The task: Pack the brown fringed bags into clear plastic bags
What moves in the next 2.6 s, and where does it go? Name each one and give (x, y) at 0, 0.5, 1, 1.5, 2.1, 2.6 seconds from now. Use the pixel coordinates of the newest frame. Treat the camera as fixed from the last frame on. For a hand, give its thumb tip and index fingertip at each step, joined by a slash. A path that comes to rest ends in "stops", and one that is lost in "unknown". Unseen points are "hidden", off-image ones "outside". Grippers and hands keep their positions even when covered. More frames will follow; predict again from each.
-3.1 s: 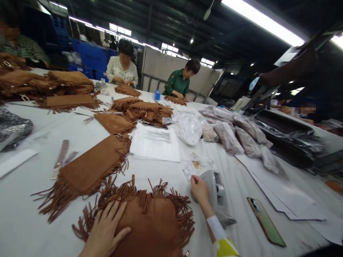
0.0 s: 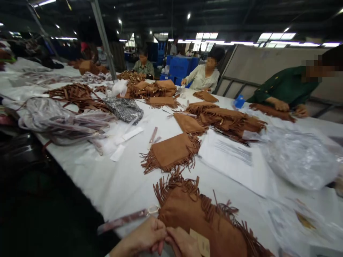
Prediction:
tan paper hang tag: (200, 243) (201, 239) (200, 240) (199, 239) (195, 234) (193, 235)
left hand: (170, 232)/(167, 245) (156, 211)/(159, 203) (160, 211)/(161, 212) (160, 201)/(156, 211) (160, 212)/(161, 214) (159, 213)/(157, 217)
right hand: (168, 239)/(163, 235) (171, 212)/(166, 216) (169, 212)/(166, 216) (168, 215)/(164, 221) (162, 214)/(162, 220) (161, 214)/(159, 222)

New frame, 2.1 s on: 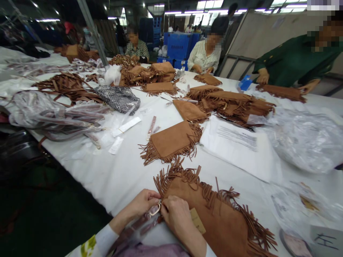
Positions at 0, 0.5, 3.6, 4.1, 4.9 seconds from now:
brown fringed bag with strap: (209, 216) (210, 217) hidden (181, 166) (205, 206)
tan paper hang tag: (197, 221) (196, 222) hidden hidden (167, 194)

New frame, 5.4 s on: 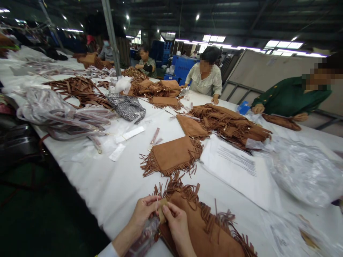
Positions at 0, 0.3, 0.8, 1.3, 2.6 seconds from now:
brown fringed bag with strap: (201, 230) (202, 230) (204, 233) (198, 241) (197, 251)
tan paper hang tag: (162, 210) (161, 218) (152, 198) (149, 196) (149, 196)
left hand: (161, 201)/(162, 199) (164, 209)/(165, 210) (152, 188)/(152, 192) (143, 216)/(138, 219) (166, 226)/(159, 235)
right hand: (162, 206)/(158, 205) (160, 211)/(155, 217) (167, 210)/(165, 205) outside outside

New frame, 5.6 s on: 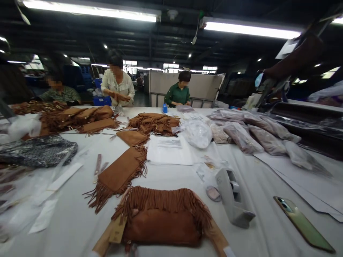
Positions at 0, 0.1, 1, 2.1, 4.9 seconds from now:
brown fringed bag with strap: (162, 220) (163, 213) (162, 207) (159, 207) hidden
tan paper hang tag: (118, 230) (122, 222) hidden (149, 218) hidden
right hand: (200, 203)/(193, 193) (196, 199)/(190, 189) (167, 208)/(160, 201) (171, 221)/(168, 211) (198, 178)/(201, 174)

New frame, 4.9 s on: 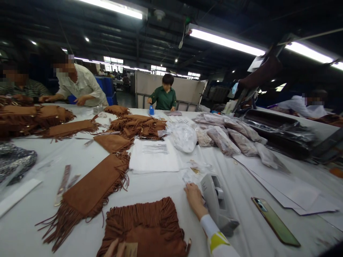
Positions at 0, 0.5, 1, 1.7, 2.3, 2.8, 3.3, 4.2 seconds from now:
tan paper hang tag: hidden hidden hidden (105, 246) (120, 244) (132, 242) hidden hidden
small clear plastic sleeve: (190, 178) (188, 182) (191, 183) (138, 214) (118, 228) (127, 242) (136, 228) hidden
right hand: (183, 185)/(185, 181) (186, 188)/(188, 192) (184, 189)/(186, 192) (141, 229)/(137, 232) outside (179, 215)/(176, 208) (184, 189)/(182, 190) (160, 158)/(162, 160)

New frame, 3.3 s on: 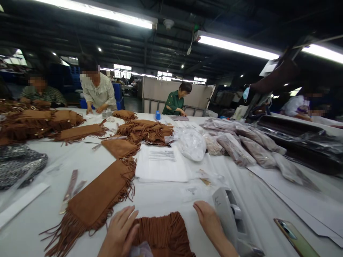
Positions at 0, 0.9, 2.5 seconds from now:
left hand: (134, 225)/(138, 212) (156, 173)/(151, 169) unknown
right hand: (195, 205)/(192, 206) (167, 167)/(169, 169) (167, 161)/(171, 167)

